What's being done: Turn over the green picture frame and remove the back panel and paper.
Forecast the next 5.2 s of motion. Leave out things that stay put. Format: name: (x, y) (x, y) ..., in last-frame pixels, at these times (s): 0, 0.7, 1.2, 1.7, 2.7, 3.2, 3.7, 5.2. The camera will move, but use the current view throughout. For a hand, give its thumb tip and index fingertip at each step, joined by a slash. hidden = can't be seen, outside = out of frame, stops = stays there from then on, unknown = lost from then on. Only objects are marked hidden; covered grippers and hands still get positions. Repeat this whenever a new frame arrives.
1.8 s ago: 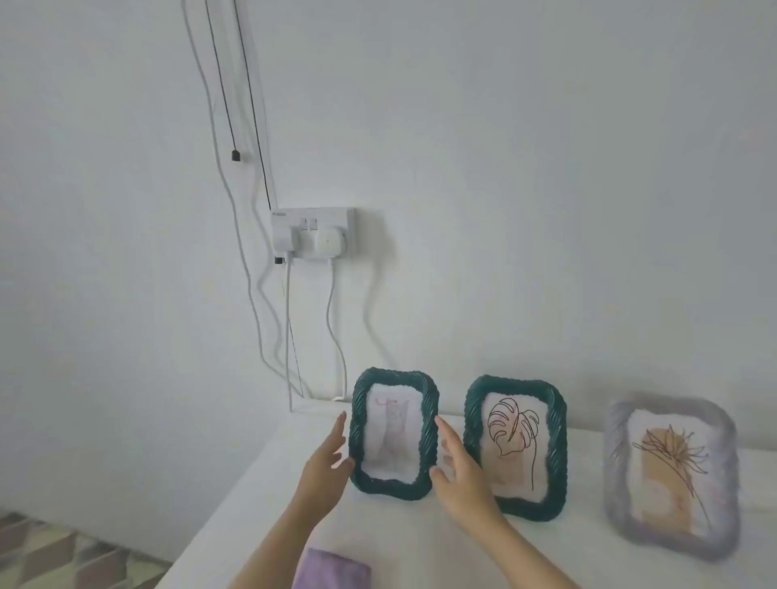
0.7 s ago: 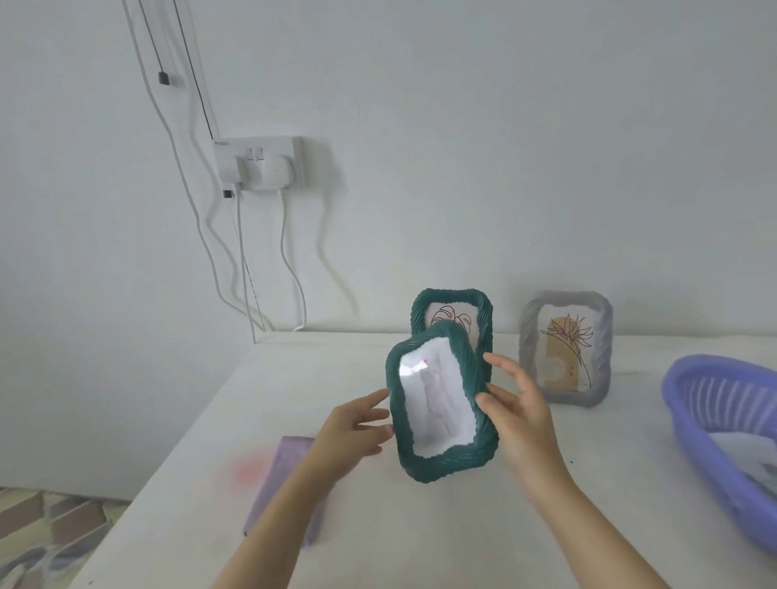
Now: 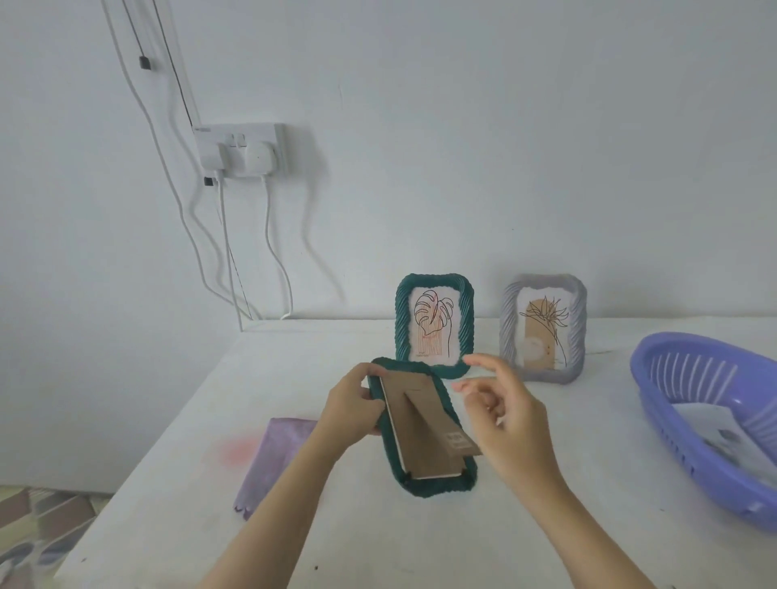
green picture frame: (422, 426) (438, 458) stops
brown cardboard back panel: (422, 424) (439, 455) (440, 460) (443, 458) (444, 456) (444, 458) (445, 458) (442, 452)
left hand: (372, 405)/(388, 379) (392, 430)/(388, 407) (443, 475)/(406, 401) (447, 481)/(406, 401) (434, 536)/(424, 481) (419, 530)/(417, 503) (417, 528)/(420, 526) (442, 506)/(414, 428)
right hand: (464, 387)/(459, 362) (493, 459)/(487, 420) (446, 449)/(470, 394) (445, 458)/(460, 398) (475, 518)/(469, 460) (477, 525)/(479, 509) (473, 528)/(474, 521) (468, 447)/(465, 418)

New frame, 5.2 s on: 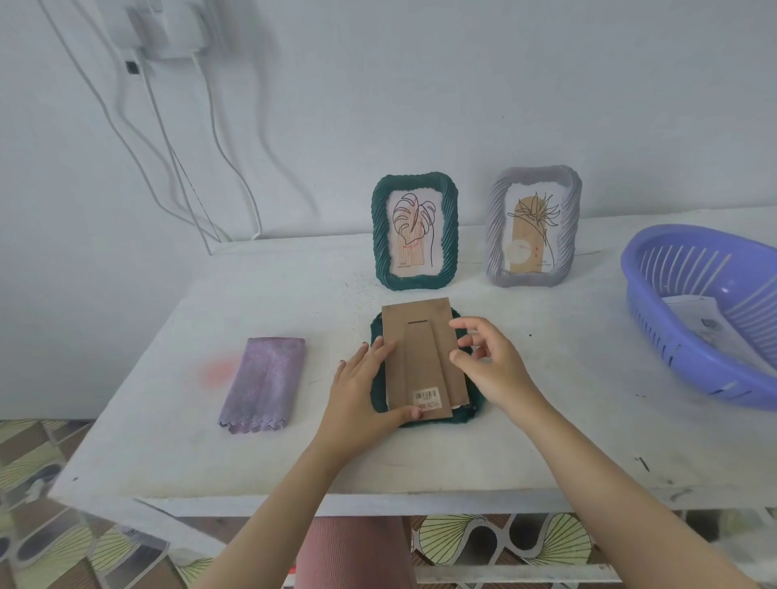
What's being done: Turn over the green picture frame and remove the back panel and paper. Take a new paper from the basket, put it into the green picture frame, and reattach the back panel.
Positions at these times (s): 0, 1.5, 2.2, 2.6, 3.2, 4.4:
brown cardboard back panel: (422, 357) (321, 300) (331, 312) stops
paper with faint pink drawing: hidden (422, 362) (423, 360) (432, 343) (499, 327) (630, 356)
left hand: (424, 407)/(395, 337) (315, 313)/(314, 285) (317, 315)/(317, 303) (356, 320)/(369, 306) (468, 333)/(481, 319) (606, 325)/(605, 303)
right hand: (450, 351)/(448, 324) (453, 358)/(444, 338) (435, 368)/(440, 340) (461, 349)/(455, 333) (616, 320)/(604, 309) (691, 333)/(670, 323)

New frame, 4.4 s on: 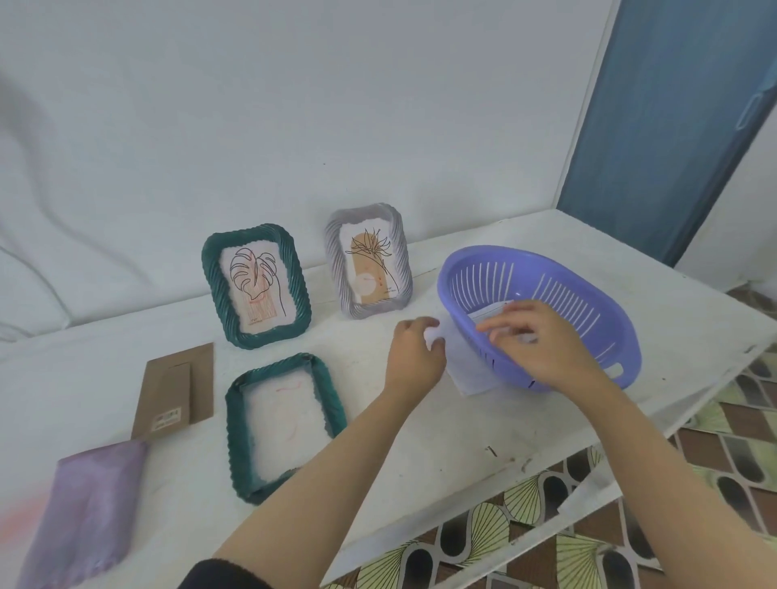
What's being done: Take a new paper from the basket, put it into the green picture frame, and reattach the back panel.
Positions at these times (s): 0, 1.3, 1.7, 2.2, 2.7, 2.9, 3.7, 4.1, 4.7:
paper with gray flower drawing: (500, 321) (495, 301) (366, 332) (286, 408) (289, 422) (288, 423) stops
left hand: (440, 337)/(437, 318) (461, 296)/(459, 264) (346, 352)/(349, 329) (256, 409)/(251, 391) (258, 423)/(253, 403) (258, 429)/(248, 406) (173, 402)/(124, 400) (167, 410)/(145, 393) (172, 407)/(139, 395)
right hand: (492, 332)/(476, 327) (518, 295)/(511, 262) (378, 357)/(383, 328) (320, 407)/(314, 380) (317, 409)/(314, 383) (309, 409)/(306, 379) (304, 408)/(301, 385) stops

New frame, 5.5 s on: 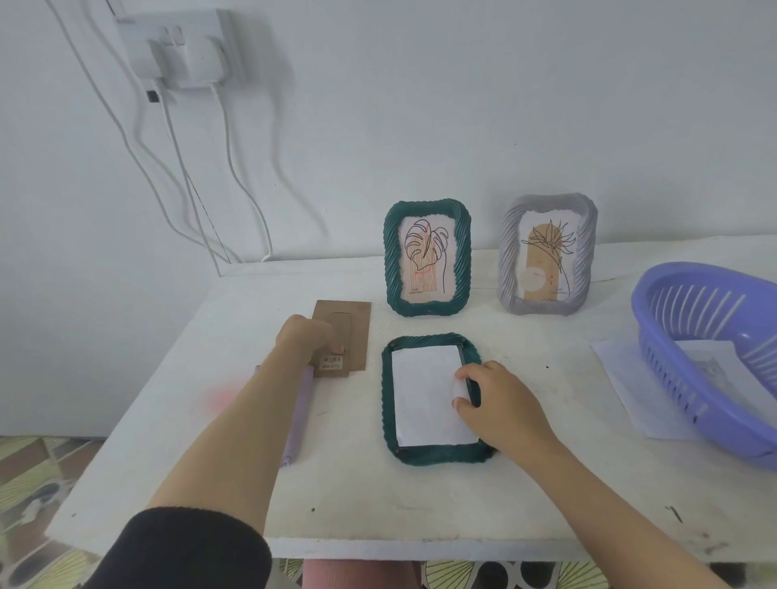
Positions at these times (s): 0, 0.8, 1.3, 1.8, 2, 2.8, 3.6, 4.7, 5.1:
brown cardboard back panel: (341, 336) (324, 300) (421, 361) (448, 385) (446, 387) (449, 389) (440, 392) stops
paper with gray flower drawing: (433, 395) (432, 394) (402, 398) (402, 398) (402, 398) (402, 398) hidden hidden hidden
left hand: (343, 349)/(310, 337) (330, 322)/(306, 290) (418, 378)/(402, 346) (391, 404)/(389, 374) (395, 405)/(395, 369) (403, 400)/(395, 364) (397, 395)/(398, 372) (407, 400)/(395, 356) (400, 371)/(398, 355)
right hand: (453, 388)/(454, 364) (460, 380)/(454, 365) (460, 359)/(464, 330) (485, 384)/(475, 352) (483, 384)/(472, 353) (485, 385)/(472, 355) (478, 389)/(465, 357) (459, 385)/(459, 348) (457, 366)/(455, 333)

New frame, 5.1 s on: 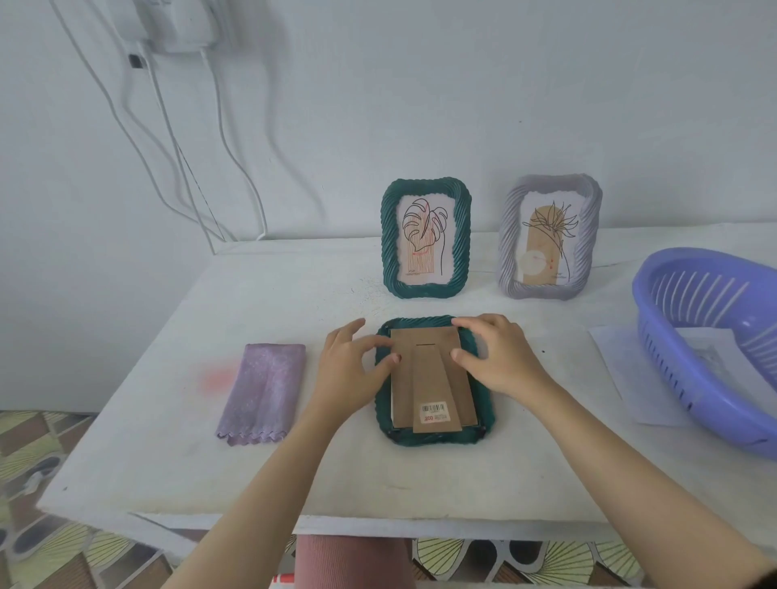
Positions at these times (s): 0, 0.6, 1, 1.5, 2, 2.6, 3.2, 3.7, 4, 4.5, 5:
left hand: (394, 353)/(393, 337) (392, 345)/(388, 312) (392, 344)/(391, 311) (393, 346)/(397, 322) (394, 347)/(397, 322) (402, 426)/(409, 394) (404, 433)/(408, 401) (402, 435)/(397, 416) (400, 438)/(396, 425) (400, 439)/(401, 424) (400, 437)/(404, 412)
right hand: (452, 349)/(452, 315) (451, 341)/(453, 307) (450, 342)/(451, 311) (452, 340)/(451, 310) (452, 342)/(447, 317) (472, 422)/(460, 380) (467, 430)/(455, 389) (472, 431)/(480, 416) (470, 432)/(480, 417) (473, 436)/(485, 419) (470, 410)/(473, 420)

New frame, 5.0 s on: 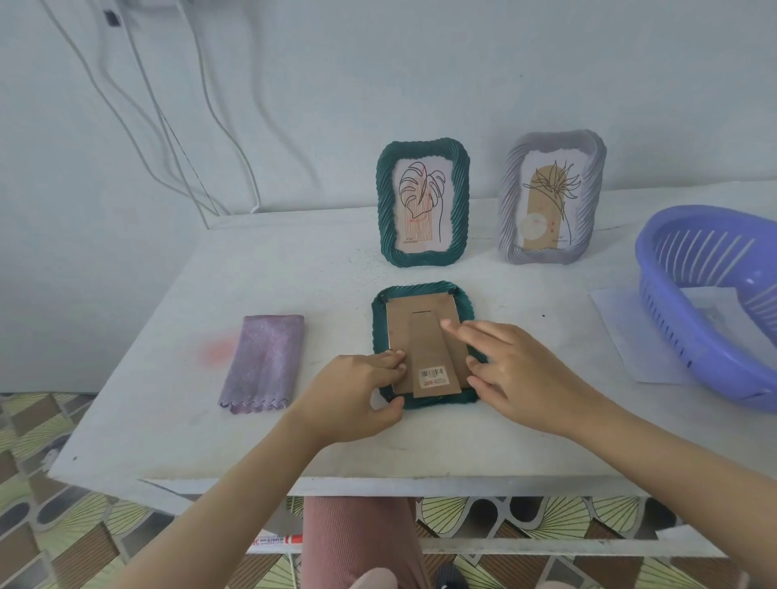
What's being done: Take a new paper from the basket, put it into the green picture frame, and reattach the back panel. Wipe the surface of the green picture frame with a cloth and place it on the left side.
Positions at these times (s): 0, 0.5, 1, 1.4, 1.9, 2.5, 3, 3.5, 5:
green picture frame: (429, 345) (428, 345) (428, 344) (429, 341) (401, 316) (419, 352) stops
paper with gray flower drawing: hidden hidden hidden hidden hidden (418, 348) (416, 348) (417, 348) (397, 368)
folded purple cloth: (263, 362) (263, 362) (263, 362) (263, 362) (263, 362) (263, 362) (272, 362) (274, 368) (419, 326)
left hand: (400, 401)/(404, 378) (403, 396)/(404, 370) (393, 372)/(402, 371) (412, 339)/(409, 308) (413, 297)/(405, 293) (379, 354)/(364, 343) (257, 341)/(263, 297) (283, 343)/(284, 307) (404, 409)/(379, 323)
right hand: (469, 373)/(473, 383) (474, 382)/(464, 367) (474, 382)/(461, 362) (503, 321)/(494, 299) (500, 287)/(465, 276) (457, 370)/(456, 331) (455, 372)/(454, 333) (457, 373)/(454, 332) (396, 349)/(405, 296)

